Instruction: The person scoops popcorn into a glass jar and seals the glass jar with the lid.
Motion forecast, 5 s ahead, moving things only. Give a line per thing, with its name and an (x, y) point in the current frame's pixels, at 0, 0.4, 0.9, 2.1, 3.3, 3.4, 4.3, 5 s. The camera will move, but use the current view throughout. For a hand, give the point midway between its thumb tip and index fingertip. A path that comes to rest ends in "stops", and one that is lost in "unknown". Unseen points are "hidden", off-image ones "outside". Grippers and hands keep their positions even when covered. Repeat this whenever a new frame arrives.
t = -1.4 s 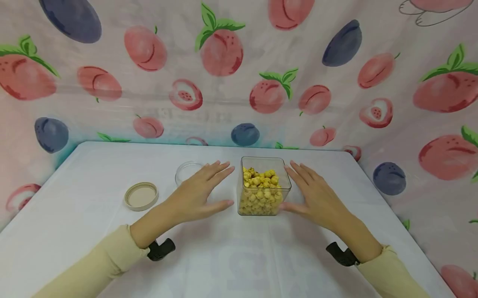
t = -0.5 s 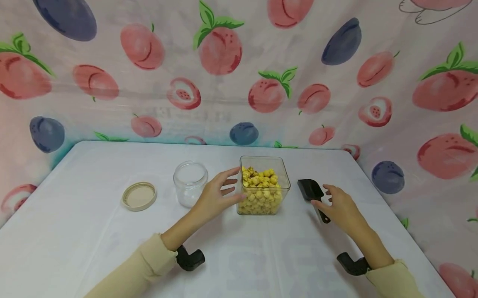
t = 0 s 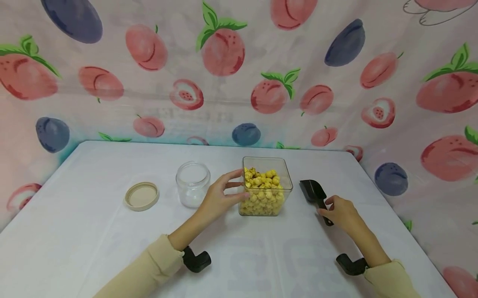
black plastic scoop: (315, 195) (315, 196) (316, 189) (318, 172) (292, 160) (289, 162) (285, 169) (285, 172)
right hand: (324, 207) (323, 208) (327, 202) (328, 168) (300, 142) (297, 145) (290, 156) (299, 147)

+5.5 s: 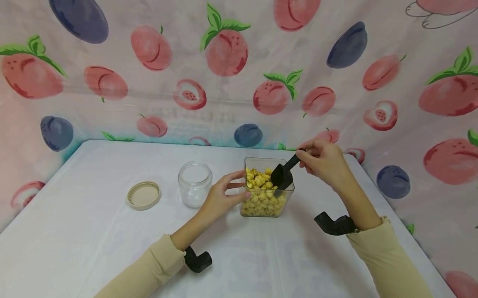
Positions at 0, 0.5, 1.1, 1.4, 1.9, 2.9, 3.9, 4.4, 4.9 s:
black plastic scoop: (284, 174) (283, 173) (281, 173) (280, 174) (276, 178) (275, 179) (282, 176) (284, 173) (285, 167)
right hand: (297, 151) (296, 151) (300, 156) (299, 156) (296, 167) (295, 170) (308, 171) (312, 169) (314, 166)

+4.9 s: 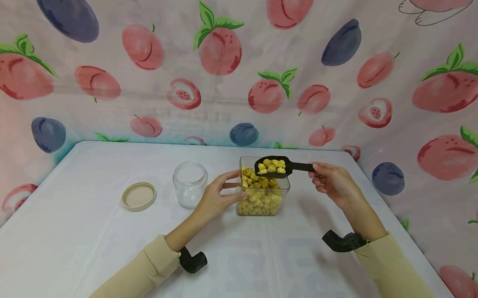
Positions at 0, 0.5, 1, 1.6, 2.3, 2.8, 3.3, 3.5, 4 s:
black plastic scoop: (281, 166) (273, 159) (259, 152) (244, 148) (223, 151) (216, 155) (213, 163) stops
left hand: (244, 182) (236, 179) (205, 167) (178, 172) (184, 178) stops
right hand: (310, 165) (305, 158) (292, 152) (277, 146) (257, 147) (247, 147) (240, 151) stops

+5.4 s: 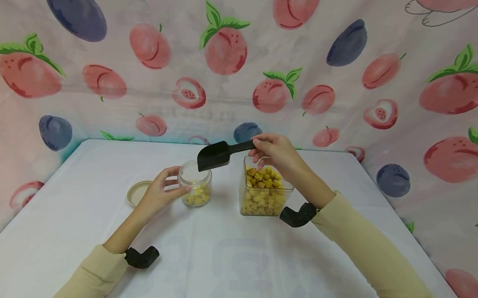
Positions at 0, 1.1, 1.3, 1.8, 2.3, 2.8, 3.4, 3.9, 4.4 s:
black plastic scoop: (220, 153) (261, 151) (266, 152) (275, 154) (278, 155) (278, 154) (281, 156) (288, 159) (281, 162)
left hand: (188, 177) (199, 172) (218, 176) (246, 180) (250, 180) unknown
right hand: (252, 141) (296, 151) (301, 152) (309, 155) (313, 156) (314, 153) (314, 143) (311, 140) (297, 142)

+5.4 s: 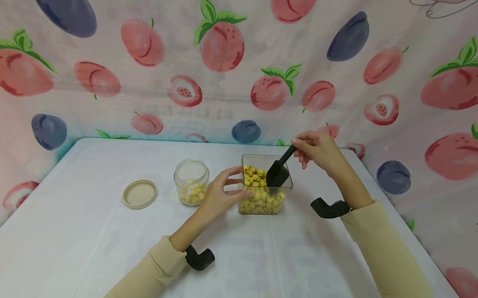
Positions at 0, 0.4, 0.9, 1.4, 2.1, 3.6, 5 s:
black plastic scoop: (280, 170) (278, 169) (278, 172) (269, 181) (269, 182) (271, 180) (271, 177)
right hand: (292, 142) (290, 144) (295, 149) (284, 162) (286, 168) (293, 170) (298, 171)

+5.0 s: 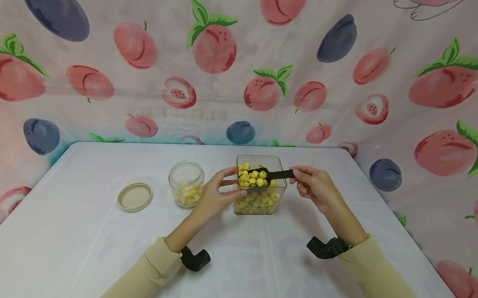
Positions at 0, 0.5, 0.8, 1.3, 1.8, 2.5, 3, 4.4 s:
black plastic scoop: (265, 176) (269, 174) (269, 171) (267, 168) (263, 161) (250, 154) (240, 151) (215, 151)
right hand: (291, 170) (297, 170) (298, 169) (297, 165) (294, 158) (284, 150) (275, 146) (248, 144)

